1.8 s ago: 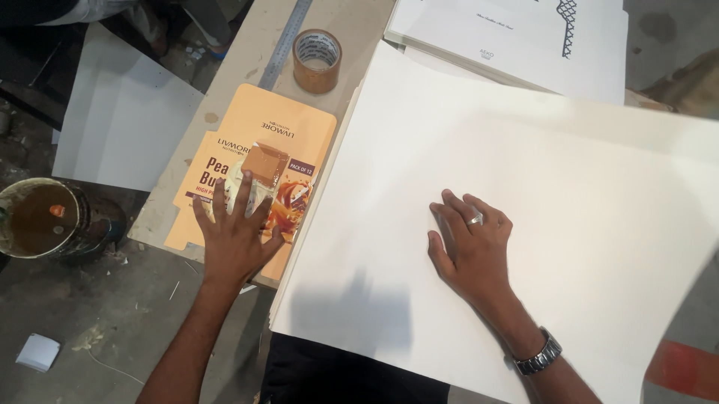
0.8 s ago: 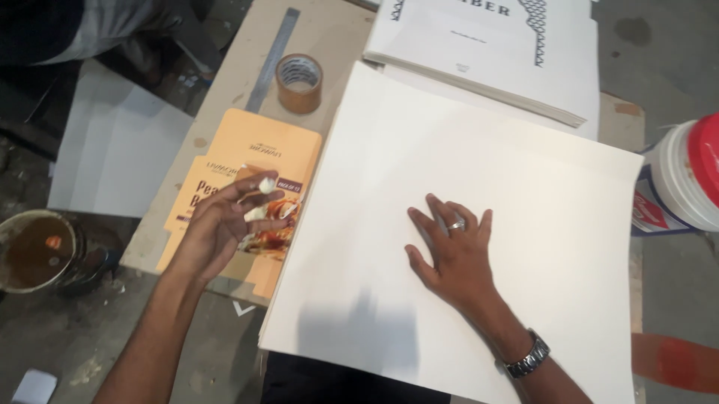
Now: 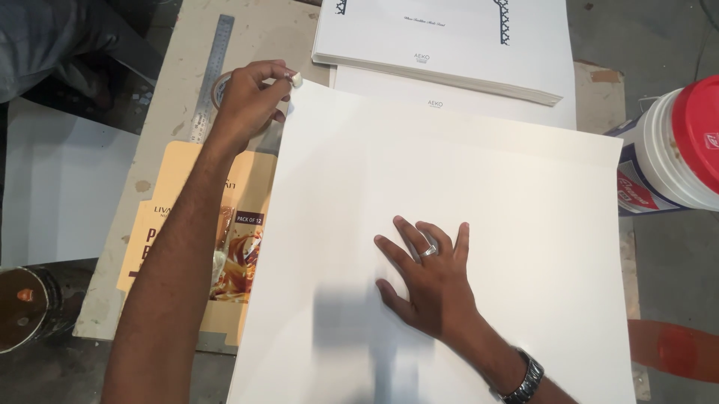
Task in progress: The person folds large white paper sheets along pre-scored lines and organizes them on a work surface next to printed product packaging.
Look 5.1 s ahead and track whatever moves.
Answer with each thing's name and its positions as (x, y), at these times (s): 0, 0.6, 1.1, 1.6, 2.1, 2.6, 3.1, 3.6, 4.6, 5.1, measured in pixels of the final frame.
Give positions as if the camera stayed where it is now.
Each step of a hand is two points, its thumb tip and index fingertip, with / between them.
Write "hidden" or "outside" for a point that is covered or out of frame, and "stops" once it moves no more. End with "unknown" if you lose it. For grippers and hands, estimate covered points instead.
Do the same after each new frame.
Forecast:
left hand: (289, 85)/(296, 81) (270, 76)/(283, 64) (278, 116)/(288, 119) (284, 78)/(298, 81) (273, 139)/(288, 134) (256, 260)/(273, 251) (226, 385)/(249, 374) (233, 351)/(261, 328) (281, 98)/(292, 75) (276, 102)/(293, 98)

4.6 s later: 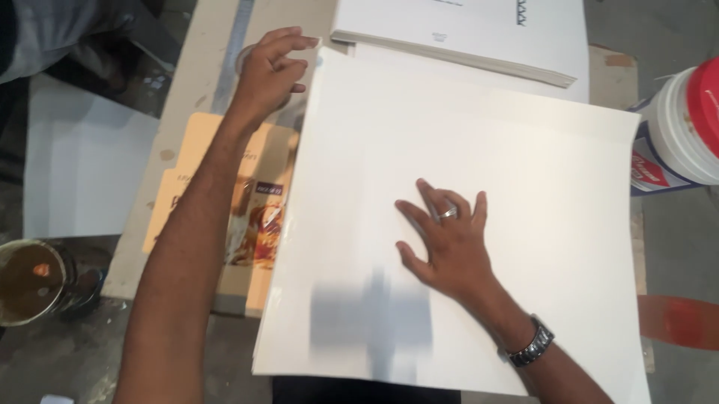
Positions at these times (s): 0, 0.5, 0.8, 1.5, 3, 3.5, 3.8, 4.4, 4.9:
left hand: (302, 67)/(314, 43) (296, 71)/(313, 68) (304, 62)/(320, 51) (270, 239)/(285, 231) (305, 59)/(318, 56) (296, 67)/(311, 47) (307, 63)/(318, 60) (309, 38)/(319, 5) (270, 156)/(288, 129)
right hand: (400, 246)/(403, 207) (402, 248)/(403, 206) (402, 249)/(403, 207) (402, 247)/(404, 207) (392, 263)/(403, 213) (390, 267)/(404, 215) (390, 268)/(403, 216) (392, 271)/(404, 218) (386, 290)/(408, 220)

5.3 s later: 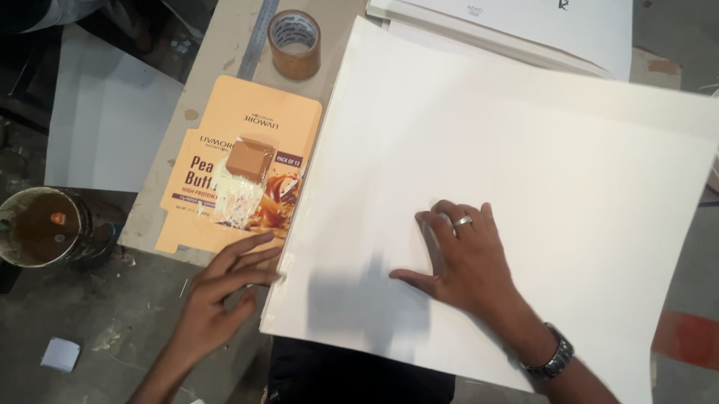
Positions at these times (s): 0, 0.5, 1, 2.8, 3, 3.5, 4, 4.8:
large white paper sheet: (485, 211) (485, 211) (493, 239) outside hidden hidden hidden hidden
left hand: (251, 293)/(278, 276) (369, 361)/(388, 289) (404, 352)/(433, 323) (410, 325)/(408, 306) (422, 332)/(413, 295) (253, 234)/(247, 209) (248, 234)/(244, 216) (219, 272)/(215, 254)
right hand: (394, 275)/(424, 212) (409, 313)/(423, 227) (443, 341)/(435, 278) (450, 109)/(456, 101) (415, 204)/(417, 179) (404, 222)/(412, 187) stops

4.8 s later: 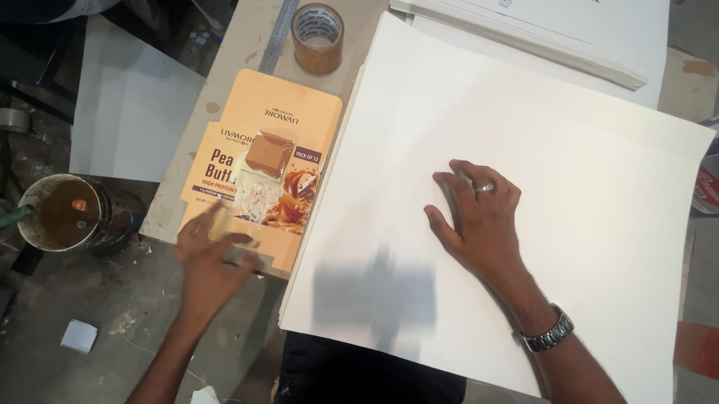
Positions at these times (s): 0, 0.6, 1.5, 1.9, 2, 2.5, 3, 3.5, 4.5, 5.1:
left hand: (248, 254)/(245, 236) (318, 117)/(328, 80) (358, 34)/(372, 31) (362, 25)/(381, 15) (360, 32)/(374, 29) (361, 24)/(381, 21) (333, 144)/(349, 140) (308, 290)/(310, 282) (256, 301)/(304, 299) (256, 225)/(249, 197)
right hand: (430, 211)/(440, 176) (424, 211)/(433, 171) (418, 223)/(431, 175) (418, 223)/(431, 176) (418, 224)/(431, 176) (418, 226)/(432, 176) (422, 222)/(435, 175) stops

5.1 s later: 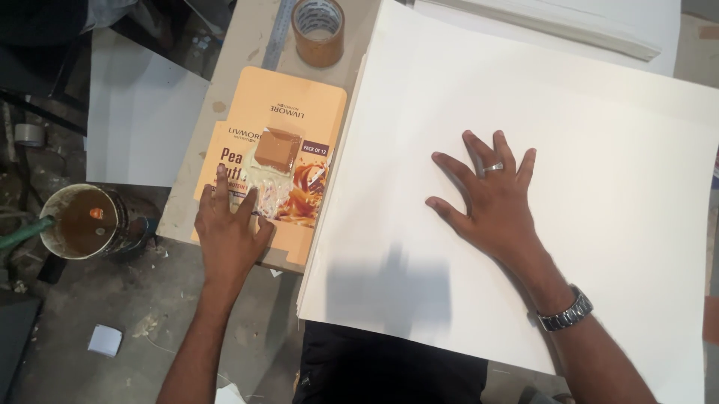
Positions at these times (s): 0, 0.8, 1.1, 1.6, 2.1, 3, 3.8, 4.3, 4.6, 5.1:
left hand: (262, 219)/(254, 191) (325, 74)/(346, 48) (362, 11)/outside (348, 54)/(362, 49) (298, 246)/(318, 239) (271, 323)/(293, 316) (286, 248)/(313, 233) (338, 328)/(340, 259) (323, 108)/(354, 77) (318, 126)/(337, 121)
right hand: (428, 203)/(438, 160) (427, 203)/(436, 159) (424, 206)/(435, 161) (424, 208)/(435, 161) (427, 205)/(436, 162) (428, 203)/(442, 166) (404, 244)/(428, 186) (397, 348)/(415, 255) (401, 343)/(413, 256) (406, 351)/(416, 262)

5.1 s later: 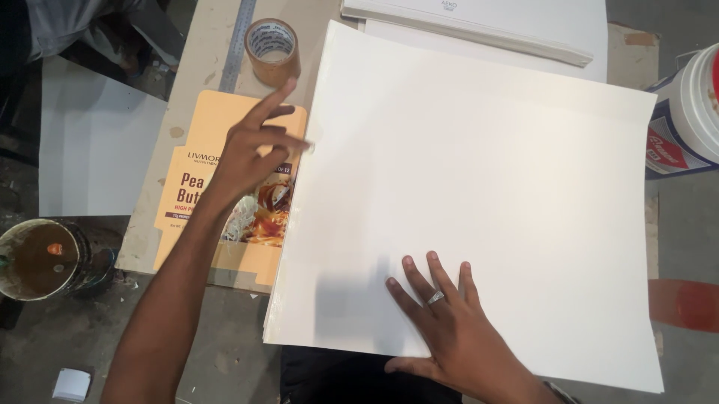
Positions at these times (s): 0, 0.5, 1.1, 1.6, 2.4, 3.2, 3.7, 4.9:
large white paper sheet: (474, 208) (474, 208) (474, 208) (474, 208) (493, 1) (472, 9) hidden hidden
left hand: (287, 152)/(306, 146) (322, 296)/(320, 226) (313, 59)/(329, 49) (293, 18)/outside (414, 348)/(406, 316) (407, 340)/(399, 314) (230, 274)/(209, 249) (303, 83)/(311, 57)
right hand: (386, 370)/(390, 280) (403, 365)/(399, 299) (404, 371)/(397, 303) (406, 352)/(418, 301) (463, 55)/(451, 34) (433, 93)/(431, 84) (407, 184)/(407, 157) (400, 189)/(405, 151)

